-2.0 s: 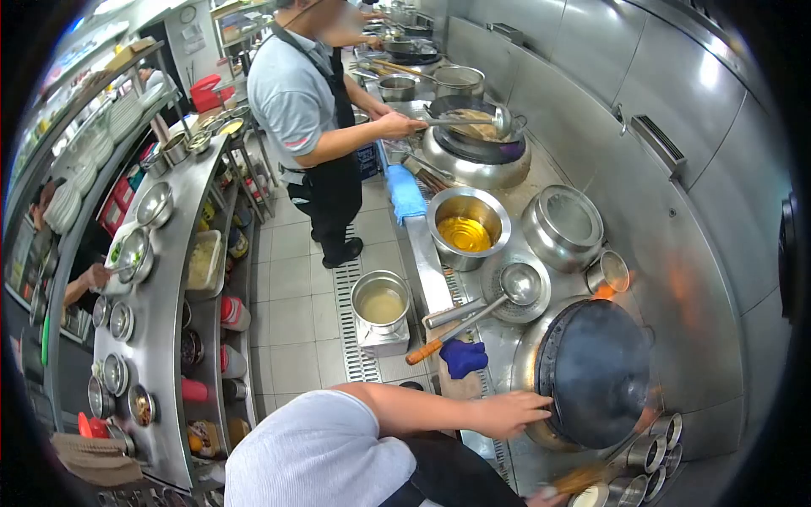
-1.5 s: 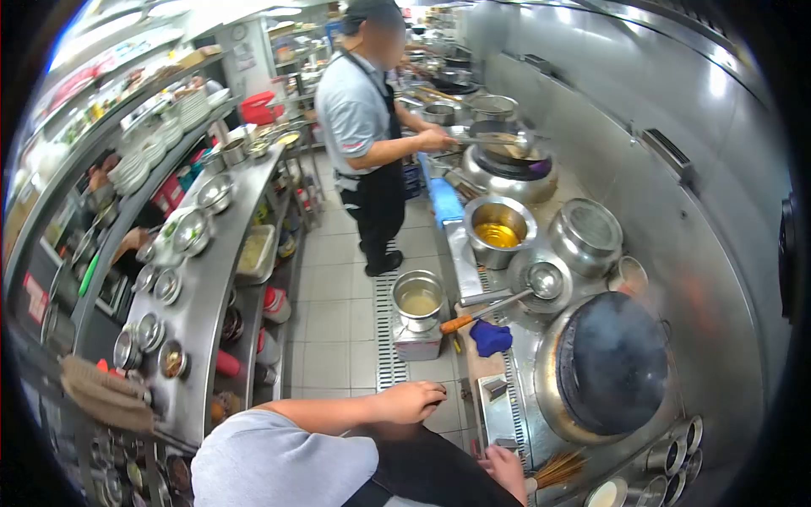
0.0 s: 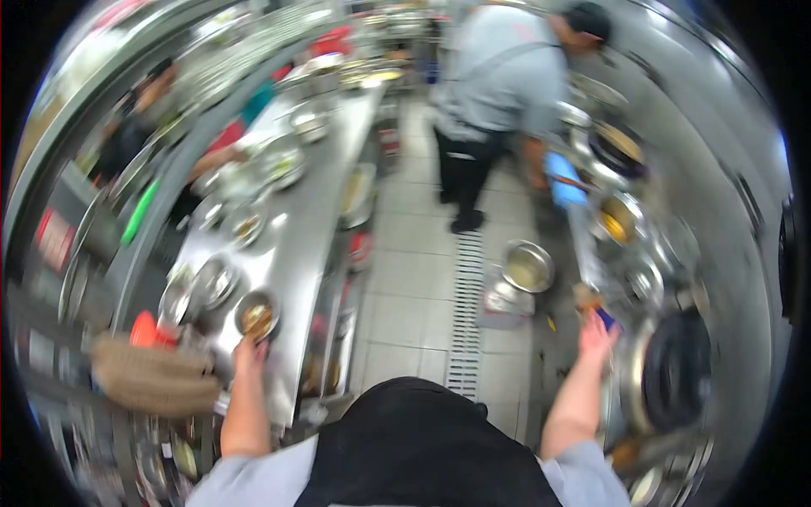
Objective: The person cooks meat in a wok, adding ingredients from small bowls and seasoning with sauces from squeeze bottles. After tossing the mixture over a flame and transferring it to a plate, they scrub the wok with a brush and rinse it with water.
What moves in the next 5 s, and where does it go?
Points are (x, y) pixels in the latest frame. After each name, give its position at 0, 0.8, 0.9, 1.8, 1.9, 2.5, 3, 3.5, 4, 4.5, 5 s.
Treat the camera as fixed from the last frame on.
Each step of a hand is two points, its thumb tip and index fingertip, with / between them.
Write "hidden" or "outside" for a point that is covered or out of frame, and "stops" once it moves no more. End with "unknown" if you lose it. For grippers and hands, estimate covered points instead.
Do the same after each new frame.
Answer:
long steel ladle with wooden handle: (621, 289) (657, 271) (650, 251) (681, 289) (692, 314) (666, 434) (655, 434) (678, 424) (634, 324) (545, 287) (540, 287)
small steel ingredient bowl: (256, 316) (355, 305) (376, 309) (503, 316) (524, 314) (696, 328) (724, 342) (694, 323) (531, 272) (280, 302) (292, 280)
browned meat pieces: (256, 319) (336, 307) (356, 310) (461, 309) (484, 307) (670, 320) (668, 374) stops
left hand: (251, 330)/(256, 331) (317, 319)/(320, 318) (335, 324)/(336, 323) (449, 321)/(448, 320) (472, 314)/(472, 312) (677, 311)/(673, 308) (708, 345)/(710, 344) (681, 311)/(681, 309) (489, 278)/(490, 277) (261, 317)/(268, 321) (360, 341)/(361, 351)
right hand: (616, 324)/(595, 318) (633, 308)/(634, 310) (639, 288)/(636, 289) (686, 331)/(684, 330) (690, 369)/(688, 364) (618, 479)/(630, 477) (598, 487)/(618, 483) (622, 483)/(640, 476) (630, 405)/(629, 391) (547, 311)/(547, 315) (547, 305)/(548, 309)

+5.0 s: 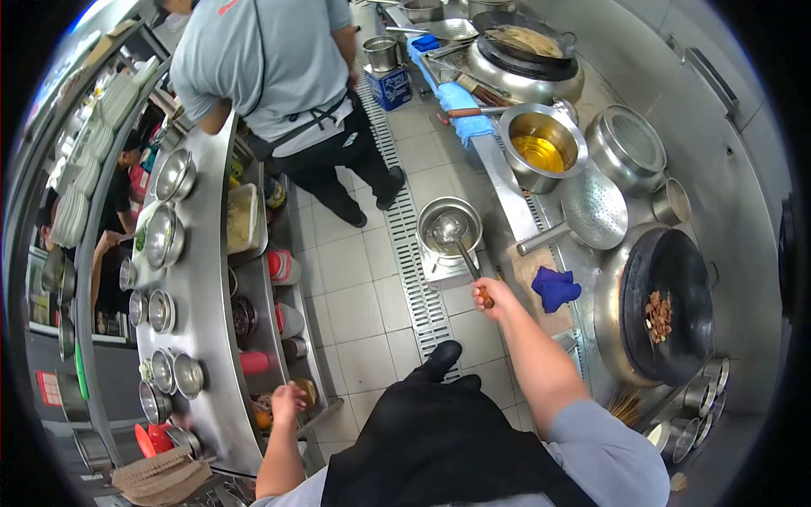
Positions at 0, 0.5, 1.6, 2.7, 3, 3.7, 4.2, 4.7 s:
long steel ladle with wooden handle: (465, 256) (494, 255) hidden (721, 417) (724, 420) (726, 421) (737, 420) (692, 370)
left hand: (290, 383)/(296, 390) (352, 363)/(347, 364) (513, 402)/(514, 391) (431, 385)/(428, 375) (426, 378)/(422, 370) (426, 364)/(424, 358) (428, 375)/(425, 368) (437, 367)/(432, 362)
right hand: (474, 282)/(477, 287) (531, 333)/(511, 322) (682, 495)/(699, 483) (704, 425)/(702, 429) (708, 428)/(706, 433) (709, 431)/(706, 435) (703, 454)/(702, 453) (647, 441)/(661, 425)

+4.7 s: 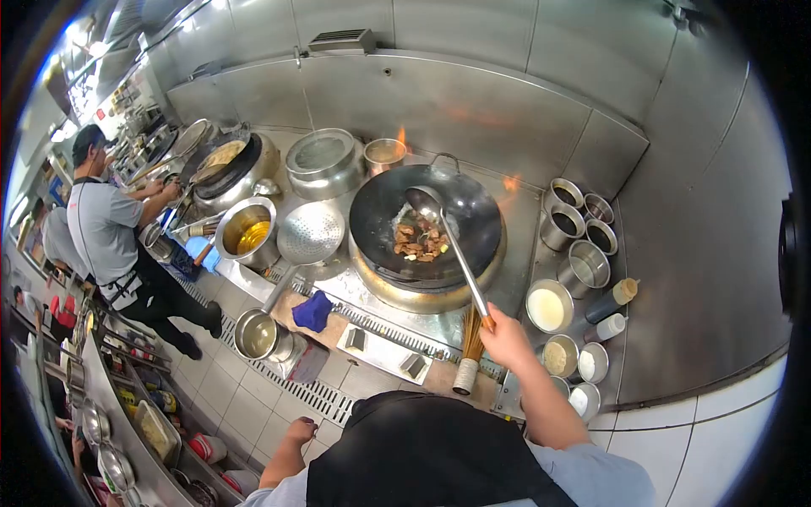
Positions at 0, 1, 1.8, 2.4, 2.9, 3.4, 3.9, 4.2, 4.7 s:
long steel ladle with wooden handle: (452, 243) (570, 230) (591, 242) (522, 204) (516, 247) (617, 261) (623, 261) stops
right hand: (484, 327)/(490, 301) (554, 294)/(555, 289) (578, 289)/(578, 291) (540, 314)/(546, 287) (515, 319)/(515, 308) (599, 297)/(598, 299) (609, 295)/(608, 299) stops

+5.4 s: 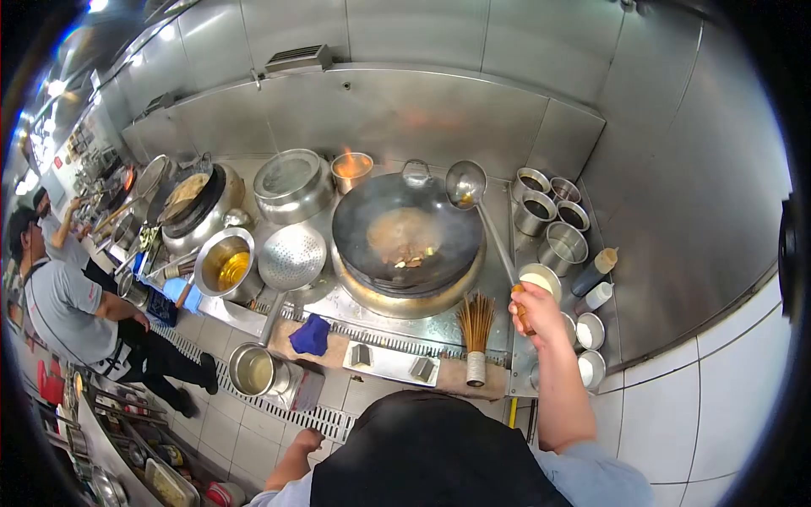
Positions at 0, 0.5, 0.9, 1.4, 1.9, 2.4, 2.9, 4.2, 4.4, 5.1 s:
long steel ladle with wooden handle: (492, 233) (434, 260) (438, 243) (469, 335) (505, 349) (502, 350) (519, 339) (507, 335) (496, 335) (483, 219)
small metal seasoning spoon: (579, 374) (579, 374) (579, 374) (571, 379) (591, 357) (567, 339) (604, 339) (569, 343) (564, 341) (566, 348)
left hand: (320, 447)/(320, 439) (379, 358)/(387, 354) (399, 318)/(394, 303) (417, 349)/(404, 337) (465, 353)/(455, 342) (461, 356)/(451, 344) (480, 345)/(470, 334) (468, 343)/(456, 334) (457, 347)/(444, 337) (489, 284)/(483, 280)
right hand: (514, 294)/(512, 295) (428, 337)/(429, 333) (538, 376)/(555, 372) (585, 384)/(578, 383) (611, 368)/(601, 366) (584, 343)/(576, 343) (622, 347)/(613, 346) (589, 342)/(583, 344) (586, 341)/(584, 341) (488, 325)/(491, 298)

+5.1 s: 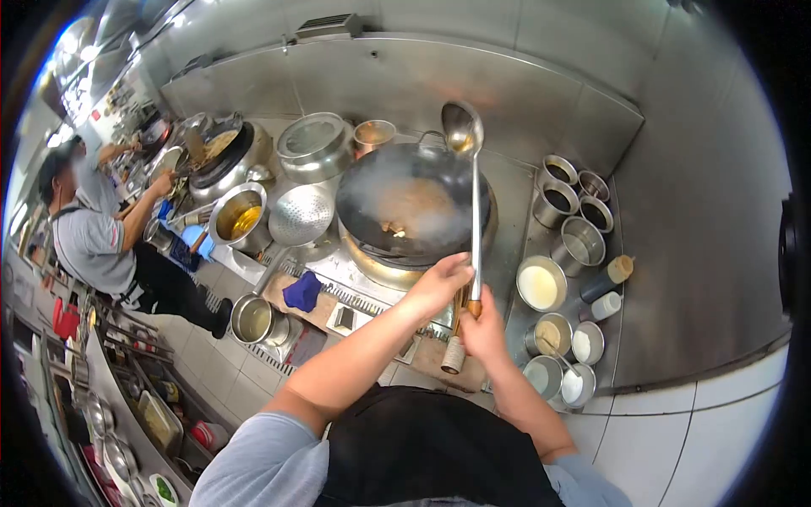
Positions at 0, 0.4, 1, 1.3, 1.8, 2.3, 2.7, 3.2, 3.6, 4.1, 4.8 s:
long steel ladle with wooden handle: (475, 196) (456, 209) (419, 233) (422, 237) (471, 239) (510, 255) (493, 264) (456, 255) (455, 254) (457, 226) (497, 250)
small white-capped squeeze bottle: (602, 307) (602, 307) (602, 307) (602, 307) (602, 307) (609, 304) (560, 216) (387, 209) (386, 201) (384, 190) (609, 302)
left hand: (468, 267)/(467, 262) (367, 331)/(375, 329) (327, 342)/(334, 340) (326, 327)/(335, 323) (538, 306)/(542, 297) (611, 318)/(605, 294) (567, 204)/(553, 187) (384, 225)/(376, 202) (365, 218)/(369, 210) (408, 197)/(384, 173) (612, 316)/(614, 298)
right hand: (462, 311)/(474, 283) (462, 279)/(468, 268) (446, 280)/(440, 277) (441, 283)/(434, 279) (491, 324)/(489, 313) (510, 341)/(506, 332) (497, 333)/(504, 307) (469, 323)/(467, 321) (460, 321)/(459, 319) (456, 288)/(459, 271) (506, 339)/(500, 335)

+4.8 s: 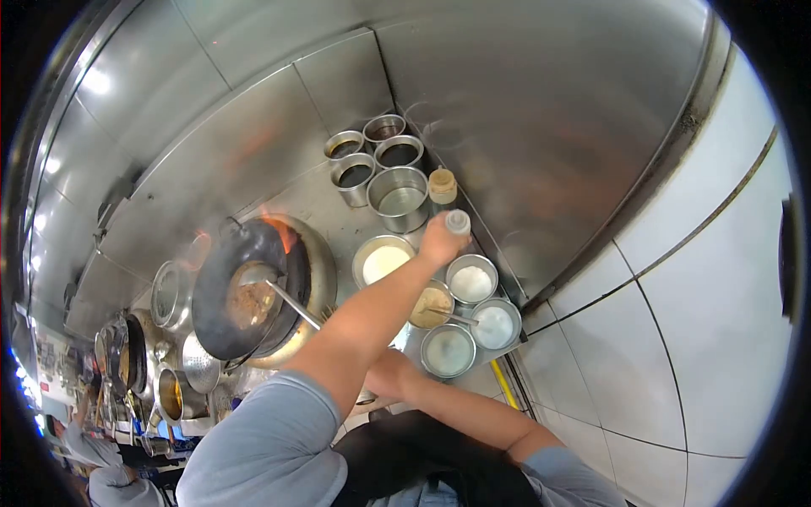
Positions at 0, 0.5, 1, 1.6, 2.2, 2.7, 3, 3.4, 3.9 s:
long steel ladle with wooden handle: (289, 299) (291, 296) (281, 297) (274, 311) (243, 333) (246, 299) (277, 320) (285, 296) (265, 332)
dark sauce squeeze bottle with yellow cap: (442, 191) (442, 197) (411, 227) (206, 297) (196, 341) (196, 343) (260, 245) (428, 197) (458, 199)
left hand: (469, 239)/(459, 219) (458, 203)/(435, 184) (411, 212)/(398, 204) (213, 296)/(196, 274) (201, 348)/(195, 337) (196, 326)/(180, 325) (267, 236)/(247, 221) (444, 200)/(421, 179) (383, 287)/(382, 258)
right hand: (359, 361)/(360, 356) (360, 367)/(360, 364) (339, 366)/(340, 343) (331, 370)/(325, 356) (296, 378)/(296, 376) (289, 347)/(287, 333) (333, 359)/(322, 335) (366, 358)/(356, 338) (350, 348)/(342, 330)

